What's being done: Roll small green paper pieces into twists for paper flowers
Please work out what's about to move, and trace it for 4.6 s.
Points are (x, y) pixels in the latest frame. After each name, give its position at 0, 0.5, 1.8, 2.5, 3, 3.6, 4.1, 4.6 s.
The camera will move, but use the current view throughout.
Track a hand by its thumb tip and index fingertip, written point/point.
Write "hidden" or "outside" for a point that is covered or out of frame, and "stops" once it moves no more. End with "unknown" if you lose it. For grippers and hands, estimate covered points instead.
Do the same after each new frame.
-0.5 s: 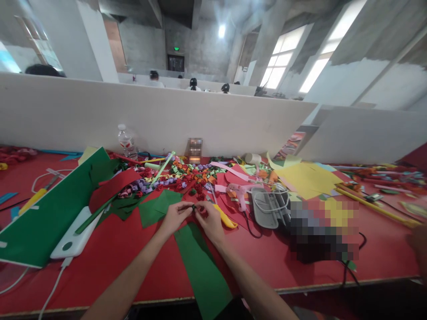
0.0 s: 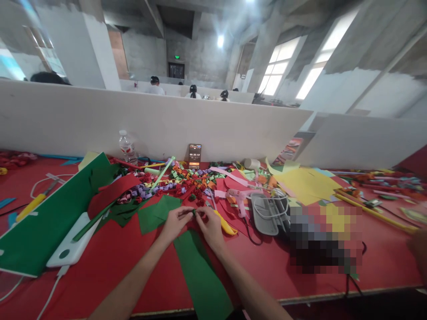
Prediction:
small green paper twist: (194, 212) (190, 199) hidden hidden hidden hidden hidden hidden
green paper square: (163, 210) (167, 209) (188, 210) (188, 209) (185, 211) (186, 215) (188, 217) (190, 218)
left hand: (194, 214)/(194, 209) (165, 209)/(162, 197) (179, 208)/(178, 212) (175, 207)/(177, 208) (183, 215)/(181, 204) (184, 218)/(183, 210) (186, 219)/(186, 212) (185, 218)/(186, 213)
right hand: (198, 214)/(195, 214) (194, 203)/(192, 193) (197, 207)/(195, 208) (200, 207)/(199, 214) (198, 211)/(189, 210) (191, 214)/(189, 213) stops

